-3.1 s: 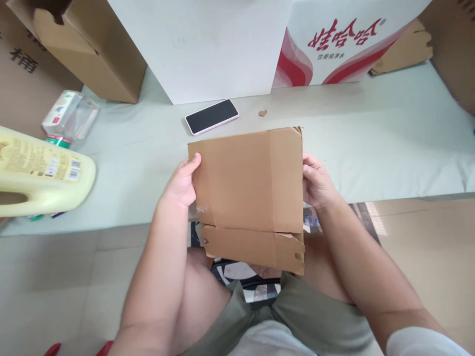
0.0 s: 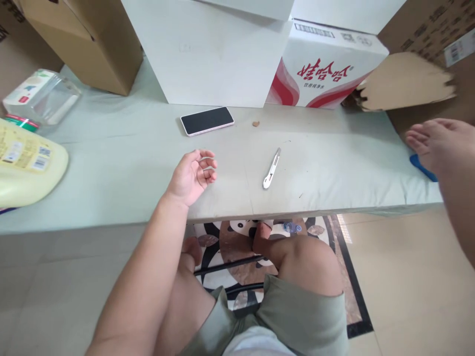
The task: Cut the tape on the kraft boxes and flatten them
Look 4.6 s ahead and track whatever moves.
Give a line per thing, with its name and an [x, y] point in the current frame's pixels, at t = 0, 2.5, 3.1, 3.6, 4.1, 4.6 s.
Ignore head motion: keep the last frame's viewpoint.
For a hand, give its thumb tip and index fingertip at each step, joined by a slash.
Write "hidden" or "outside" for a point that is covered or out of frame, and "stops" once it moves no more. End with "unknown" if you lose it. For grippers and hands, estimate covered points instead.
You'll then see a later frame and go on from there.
kraft cardboard box: [405, 82] [362, 88] stops
kraft cardboard box: [89, 44] [229, 168] [226, 170] [222, 127] [220, 132] [242, 157]
left hand: [201, 148]/[209, 156] [183, 142]/[178, 137] [167, 144]/[178, 139] [178, 142]/[179, 145] [177, 142]/[206, 144] [214, 154]/[216, 145]
right hand: [421, 122]/[428, 124] [273, 190]/[271, 174] [286, 185]/[288, 156] [260, 190]/[251, 163] [270, 196]/[264, 163] [263, 201]/[258, 183]

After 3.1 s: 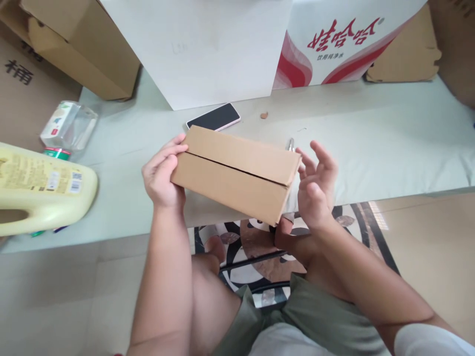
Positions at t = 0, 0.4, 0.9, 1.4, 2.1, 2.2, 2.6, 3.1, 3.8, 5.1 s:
kraft cardboard box: [236, 175] [226, 128] [224, 136] [250, 159] [258, 160] [259, 158] [263, 159] [268, 159] [261, 157] [265, 158]
white utility knife: [291, 148] [291, 148] [291, 148] [291, 148] [291, 148] [295, 155] [307, 160] [395, 170] [295, 232] hidden
left hand: [173, 156]/[183, 149] [185, 150]/[187, 152] [183, 152]/[212, 148] [222, 158]/[223, 148] [239, 172]/[249, 156] [240, 172]/[250, 155] [239, 174]/[250, 154] [249, 176]/[258, 154] [248, 176]/[258, 154] [246, 176]/[255, 156]
right hand: [305, 184]/[305, 149] [275, 192]/[263, 161] [287, 199]/[277, 162] [280, 205]/[272, 186] [287, 174]/[286, 167] [286, 177]/[286, 173] [304, 171]/[298, 156] [365, 166]/[358, 148] [293, 219]/[285, 223] [342, 230]/[316, 232]

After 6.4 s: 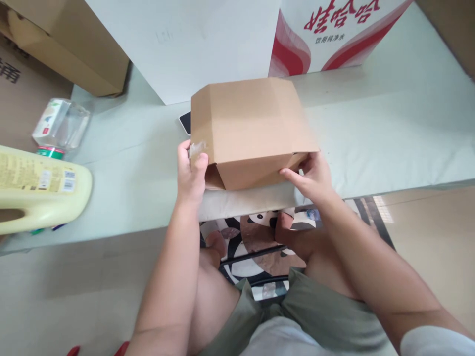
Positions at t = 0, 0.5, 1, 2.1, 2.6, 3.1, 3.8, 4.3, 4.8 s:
kraft cardboard box: [252, 132] [260, 133] [236, 158] [238, 139] hidden hidden hidden hidden hidden
kraft cardboard box: [74, 47] [74, 47] [74, 47] [74, 47] [74, 47] [74, 47] [74, 47] [61, 33] [212, 156]
left hand: [203, 153]/[196, 142] [199, 153]/[201, 145] [194, 154]/[188, 154] [173, 149]/[178, 149] [179, 154]/[187, 158] [172, 145]/[183, 152] [81, 182]/[83, 185] [73, 181]/[69, 182] [35, 181]/[60, 165]
right hand: [278, 170]/[288, 152] [323, 145]/[315, 148] [311, 145]/[303, 154] [288, 160]/[291, 169] unknown

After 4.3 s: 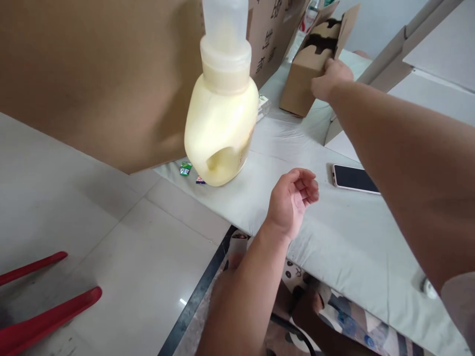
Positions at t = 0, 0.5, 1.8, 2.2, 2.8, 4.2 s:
kraft cardboard box: [315, 64] [399, 231] [389, 241] [440, 230] [442, 258] [462, 263]
white utility knife: [429, 288] hidden hidden hidden hidden outside
left hand: [296, 174]/[311, 179] [334, 180]/[329, 169] [397, 213]/[399, 209] [403, 220]/[388, 220] [425, 250]/[411, 237] outside
right hand: [315, 80]/[322, 70] outside outside outside outside [463, 290]/[451, 269]

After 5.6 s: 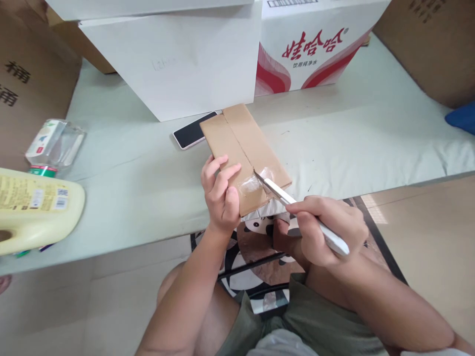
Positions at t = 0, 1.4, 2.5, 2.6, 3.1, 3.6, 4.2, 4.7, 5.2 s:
kraft cardboard box: [245, 160] [244, 162] [239, 159] [239, 159] [241, 159] [242, 157] [242, 154] [219, 142] [220, 144]
white utility knife: [303, 213] [303, 231] [307, 230] [309, 229] [326, 236] [310, 188] [304, 172] [288, 165] [285, 154]
left hand: [229, 189]/[241, 169] [228, 189]/[241, 169] [229, 190]/[239, 167] [229, 190]/[240, 167] [229, 189]/[240, 166] [229, 189]/[240, 167] [226, 188]/[237, 167] [187, 166]/[190, 162] [190, 169]/[183, 172]
right hand: [299, 211]/[288, 219] [302, 224]/[288, 233] [273, 211]/[268, 194] [279, 213]/[270, 194] [291, 216]/[280, 200] unknown

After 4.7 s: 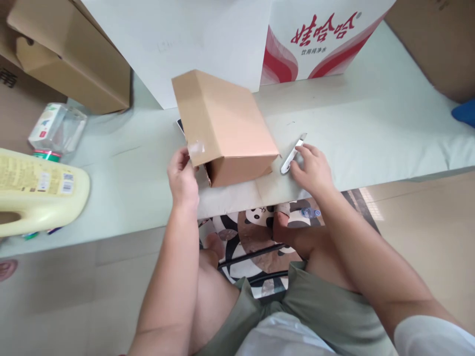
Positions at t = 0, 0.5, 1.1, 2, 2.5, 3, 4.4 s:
kraft cardboard box: [225, 129] [226, 131] [236, 131] [237, 162] [217, 157] [219, 154] [457, 0]
left hand: [192, 152]/[195, 149] [196, 155]/[188, 158] [208, 155]/[196, 149] unknown
right hand: [294, 162]/[293, 148] [269, 164]/[269, 151] [270, 157]/[278, 143] [307, 147]/[299, 157] [287, 153]/[288, 163] [282, 152]/[282, 160] [444, 78]/[464, 71]

